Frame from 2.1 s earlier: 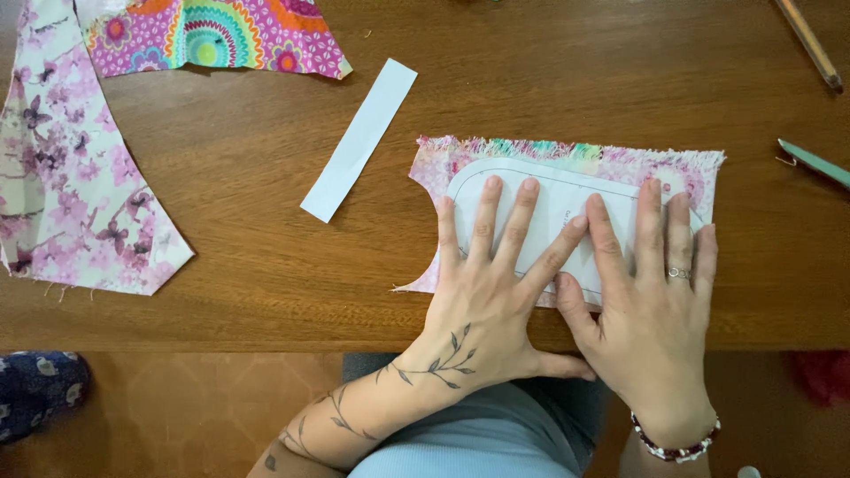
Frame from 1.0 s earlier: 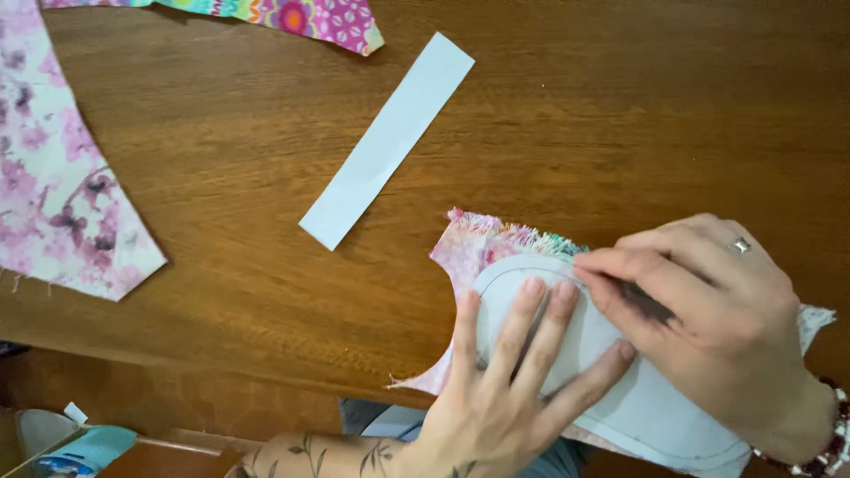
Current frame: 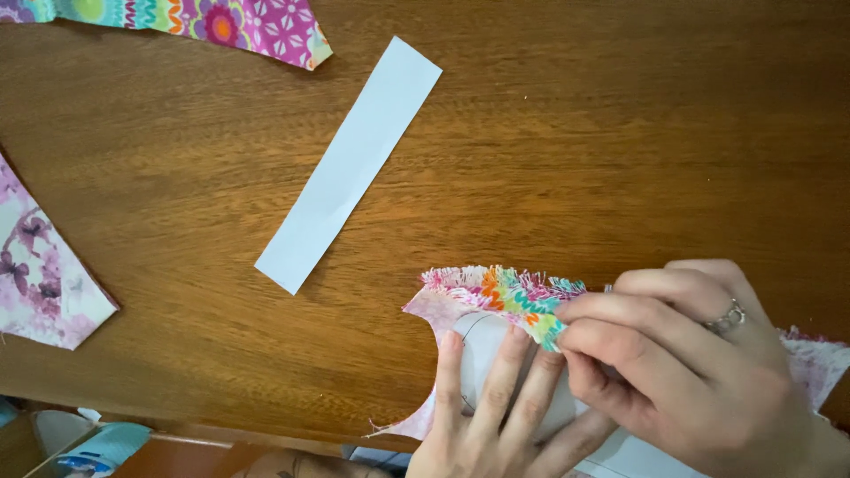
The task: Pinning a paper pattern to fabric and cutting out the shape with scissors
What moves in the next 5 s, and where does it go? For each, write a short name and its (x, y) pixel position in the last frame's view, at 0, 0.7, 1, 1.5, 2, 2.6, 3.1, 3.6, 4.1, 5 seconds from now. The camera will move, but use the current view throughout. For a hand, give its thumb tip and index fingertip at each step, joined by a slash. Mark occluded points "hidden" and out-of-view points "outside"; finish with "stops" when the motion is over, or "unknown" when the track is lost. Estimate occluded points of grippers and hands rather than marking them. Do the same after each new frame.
white oval paper pattern: (598, 409) (598, 400) (601, 398) (596, 392) (588, 388) (597, 392) (589, 394) (578, 403) (526, 434) (527, 392)
pink patterned fabric with frayed edge: (600, 382) (596, 374) (597, 371) (580, 374) (565, 368) (576, 373) (577, 368) (580, 372) (519, 418) (505, 363)
left hand: (603, 416)/(627, 393) (598, 410)/(630, 384) (599, 418)/(628, 387) (570, 424)/(625, 384) (567, 425)/(617, 384) (571, 429)/(620, 389) (560, 433)/(611, 389) (551, 448)/(603, 402) (455, 456)/(440, 341) (433, 396)/(424, 359)
right hand: (572, 341)/(572, 333) (570, 329)/(575, 312) (570, 288)/(577, 268) (547, 269)/(550, 266) (558, 273)/(561, 275) (563, 298)/(539, 242) (571, 301)/(581, 298) (576, 285)/(617, 315) (558, 396)/(658, 470) (568, 369)/(557, 324)

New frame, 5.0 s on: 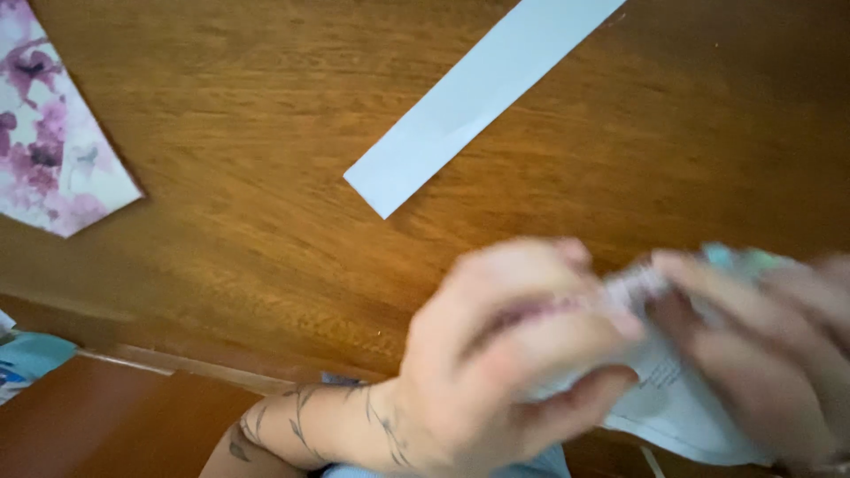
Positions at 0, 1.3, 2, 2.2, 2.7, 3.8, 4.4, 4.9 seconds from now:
white oval paper pattern: (671, 378) (665, 348) (663, 342) (675, 354) (694, 378) (718, 379) (716, 379) (670, 352)
pink patterned fabric with frayed edge: (677, 348) (652, 312) (650, 309) (656, 318) stops
left hand: (607, 373)/(614, 333) (667, 426)/(710, 353) (651, 413)/(696, 347) (652, 421)/(706, 358) (676, 434)/(721, 345) (685, 428)/(742, 350) (670, 419)/(721, 338) (642, 413)/(685, 344)
right hand: (672, 358)/(664, 312) (695, 418)/(732, 325) (700, 418)/(737, 324) (692, 417)/(737, 357) (671, 464)/(712, 398) (775, 466)/(797, 433) (818, 468)/(825, 421) (729, 405)/(785, 393)

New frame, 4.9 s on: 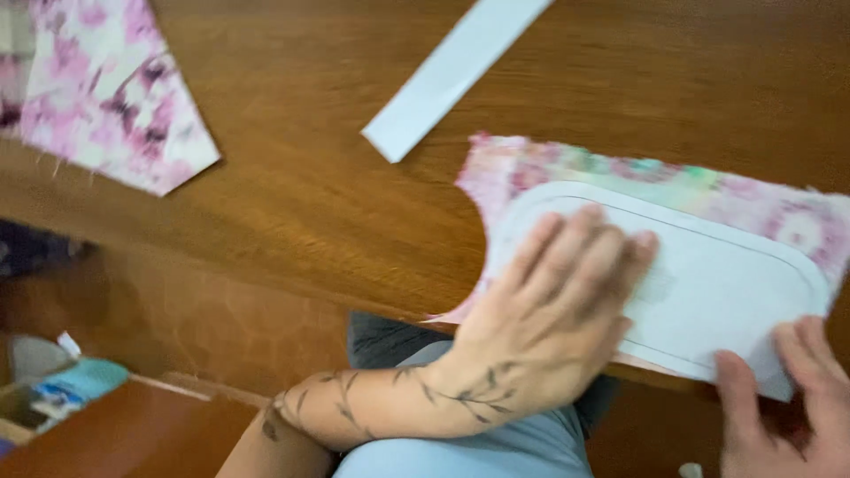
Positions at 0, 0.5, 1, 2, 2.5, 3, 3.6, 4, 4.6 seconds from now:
white oval paper pattern: (657, 285) (667, 279) (662, 275) (648, 275) (645, 274) (648, 272) (659, 279) (671, 275) (682, 277)
left hand: (623, 320)/(648, 244) (589, 305)/(633, 236) (629, 332)/(658, 246) (594, 301)/(626, 221) (609, 317)/(635, 230) (618, 324)/(642, 241) (625, 330)/(669, 258) (642, 329)/(685, 261) (643, 325)/(686, 263)
right hand: (732, 351)/(784, 331) (751, 356)/(784, 354) (735, 358)/(783, 331) (725, 357)/(770, 331) (725, 355)/(770, 331) (732, 359)/(776, 338) (737, 367)/(794, 351) (779, 386)/(769, 348) (782, 380)/(771, 351)

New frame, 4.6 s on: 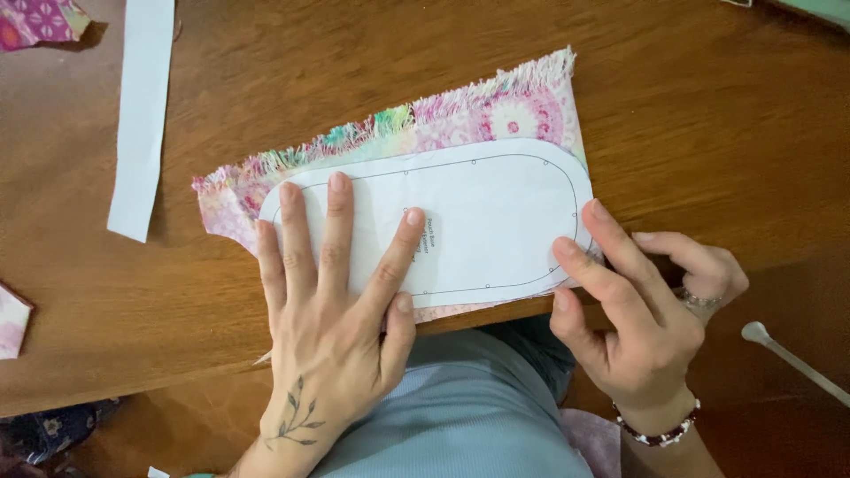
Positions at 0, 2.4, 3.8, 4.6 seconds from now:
white oval paper pattern: (425, 228) (437, 223) (412, 259) (408, 230)
pink patterned fabric with frayed edge: (409, 207) (409, 207) (398, 245) (390, 221)
left hand: (406, 293)/(417, 216) (397, 310)/(353, 227) (495, 334)/(513, 308) (483, 262)/(531, 239)
right hand: (566, 278)/(558, 251) (582, 283)/(609, 188) (483, 311)/(507, 221) outside

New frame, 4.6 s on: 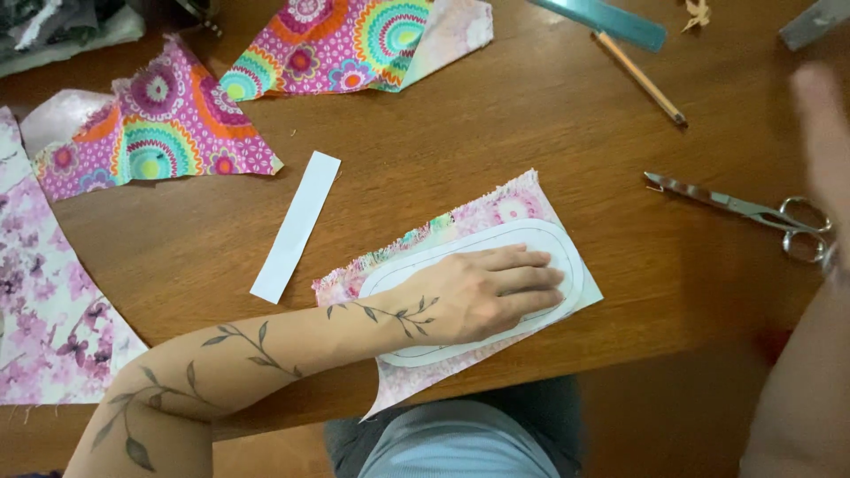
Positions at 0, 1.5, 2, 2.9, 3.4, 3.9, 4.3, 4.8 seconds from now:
translucent plastic pin box: (817, 23) (548, 102) (510, 96) (506, 101) (522, 85) (517, 96) (523, 91) (507, 96)
right hand: (804, 68)/(809, 50) (565, 132)/(565, 87) (550, 132)/(543, 71) (572, 131)/(570, 73) (545, 114)/(551, 78) (546, 110)/(551, 80) (545, 103)/(552, 74) (534, 117)/(537, 82)

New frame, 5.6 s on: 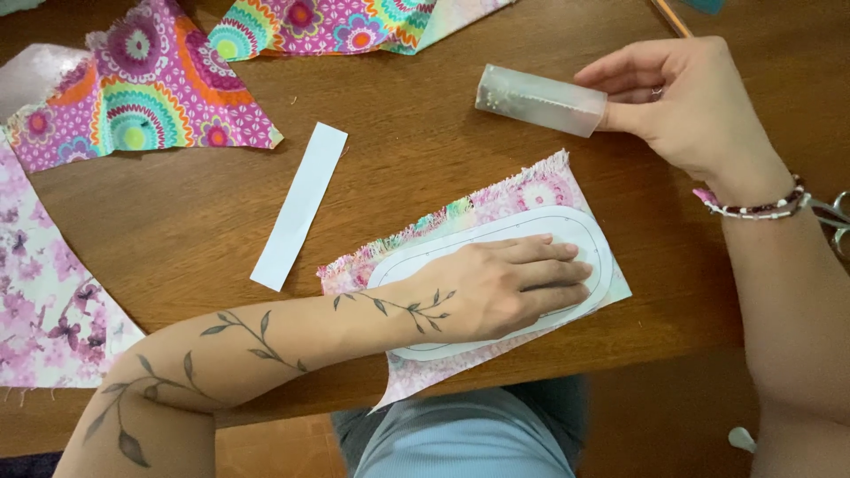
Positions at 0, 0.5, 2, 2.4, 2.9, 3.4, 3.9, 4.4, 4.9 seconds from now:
translucent plastic pin box: (542, 101) (561, 67) (542, 73) (542, 73) (542, 73) (542, 73) (542, 73) (542, 73) hidden
metal sewing pin: hidden hidden hidden (629, 260) (604, 274) (596, 273) (590, 276) (588, 268) (587, 257)
left hand: (546, 300)/(584, 290) (544, 301)/(584, 290) (547, 310)/(603, 277) (545, 312)/(603, 272) (553, 298)/(596, 265) (558, 291)/(584, 257) (554, 285)/(584, 244) (531, 265)/(578, 234) (539, 263)/(576, 235)
right hand: (569, 116)/(575, 83) (622, 84)/(590, 55) (666, 130)/(682, 122) (649, 257)/(638, 254) (614, 275)/(616, 274) (602, 276)/(606, 273) (599, 278)/(603, 276) (595, 272)/(599, 276) (594, 261)/(596, 265)

